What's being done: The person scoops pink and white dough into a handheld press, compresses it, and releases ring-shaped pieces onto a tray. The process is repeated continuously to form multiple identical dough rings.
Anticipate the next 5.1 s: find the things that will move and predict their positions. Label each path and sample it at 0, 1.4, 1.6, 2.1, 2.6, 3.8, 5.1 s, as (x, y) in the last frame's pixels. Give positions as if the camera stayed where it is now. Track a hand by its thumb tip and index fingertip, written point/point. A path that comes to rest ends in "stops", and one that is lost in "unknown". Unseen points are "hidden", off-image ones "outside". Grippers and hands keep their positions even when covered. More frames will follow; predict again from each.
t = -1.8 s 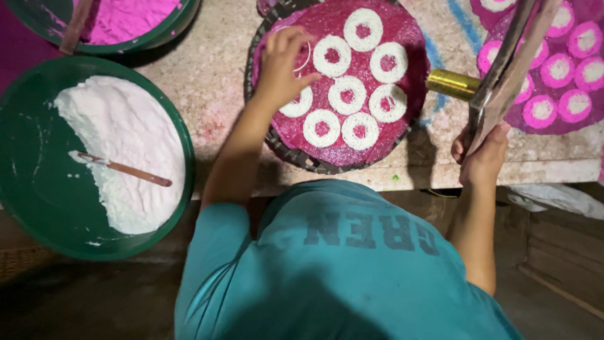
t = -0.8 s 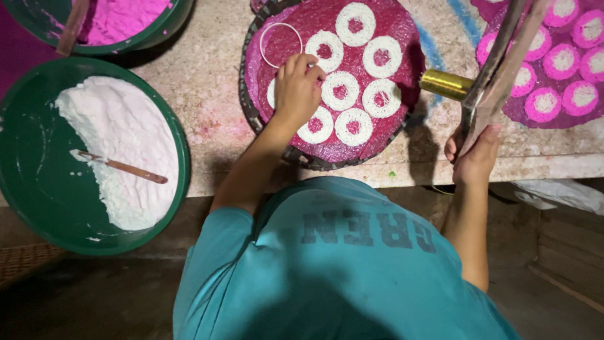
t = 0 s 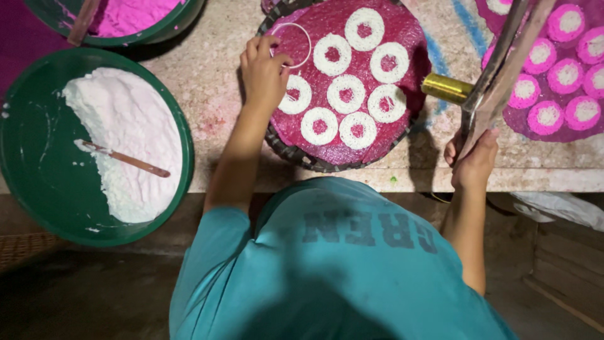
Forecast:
wooden press with white plunger and brass nozzle: (484, 97) outside outside outside outside (30, 236) (23, 225)
thin white plastic ring: (290, 45) (253, 64) stops
wooden-handled spatula with white dough: (123, 159) (123, 159) (115, 157) (94, 153) (134, 190) hidden (120, 142)
left hand: (289, 72)/(291, 67) outside outside/(21, 338) (6, 301)/outside outside (68, 240)/(2, 225) (18, 220)/outside
right hand: (501, 132)/(463, 134) (132, 317)/(128, 286) outside (46, 208)/(49, 195) (94, 242)/(83, 235) outside (25, 224)/(37, 210)

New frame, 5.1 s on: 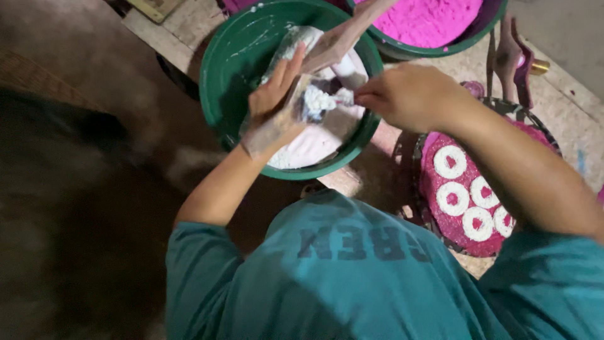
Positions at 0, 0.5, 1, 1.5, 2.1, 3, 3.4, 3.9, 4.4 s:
wooden press with white plunger and brass nozzle: (307, 99) (281, 107) (256, 97) (211, 65) (532, 211) outside outside (590, 207) (567, 185)
wooden-handled spatula with white dough: (344, 97) (327, 111) (323, 92) (298, 124) (311, 122) stops
round woven tray with pink mat and dough rings: (486, 177) (486, 177) (486, 177) (486, 177) (486, 177) (501, 186) (492, 184) (532, 193) (532, 193)
left hand: (309, 93)/(293, 54) (300, 115)/(284, 70) (286, 97)/(259, 58) (251, 82)/(246, 66) (416, 216)/(434, 200) (468, 124)/(469, 113) (416, 181)/(413, 160) (498, 130)/(546, 142) (466, 112)/(486, 122)
right hand: (365, 111)/(361, 107) (381, 119)/(375, 107) (364, 115)/(356, 99) (336, 140)/(326, 123) (573, 246)/(587, 171) (548, 299)/(557, 260) (552, 288)/(551, 255) (554, 247)/(493, 254) (545, 211)/(504, 239)

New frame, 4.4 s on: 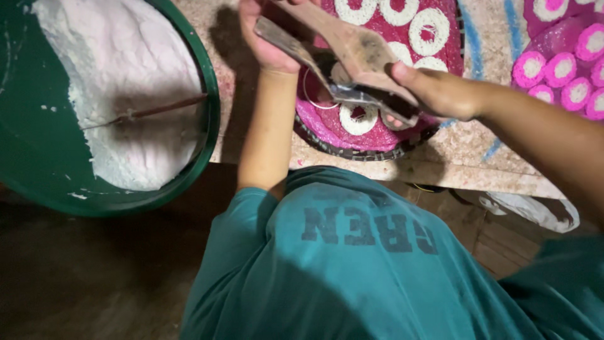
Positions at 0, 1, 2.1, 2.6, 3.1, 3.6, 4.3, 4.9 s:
wooden press with white plunger and brass nozzle: (351, 68) (333, 67) outside outside outside outside outside hidden
pink-stained wooden press with brass nozzle: outside outside outside outside outside (337, 51) (328, 43) (388, 73)
thin white plastic ring: (322, 89) hidden (279, 118) (272, 130) (259, 124) hidden hidden (267, 118)
right hand: (398, 70)/(389, 114) (370, 83)/(368, 107) outside outside outside (393, 56)/(373, 94) (363, 55)/(371, 82) (415, 96)/(412, 117)

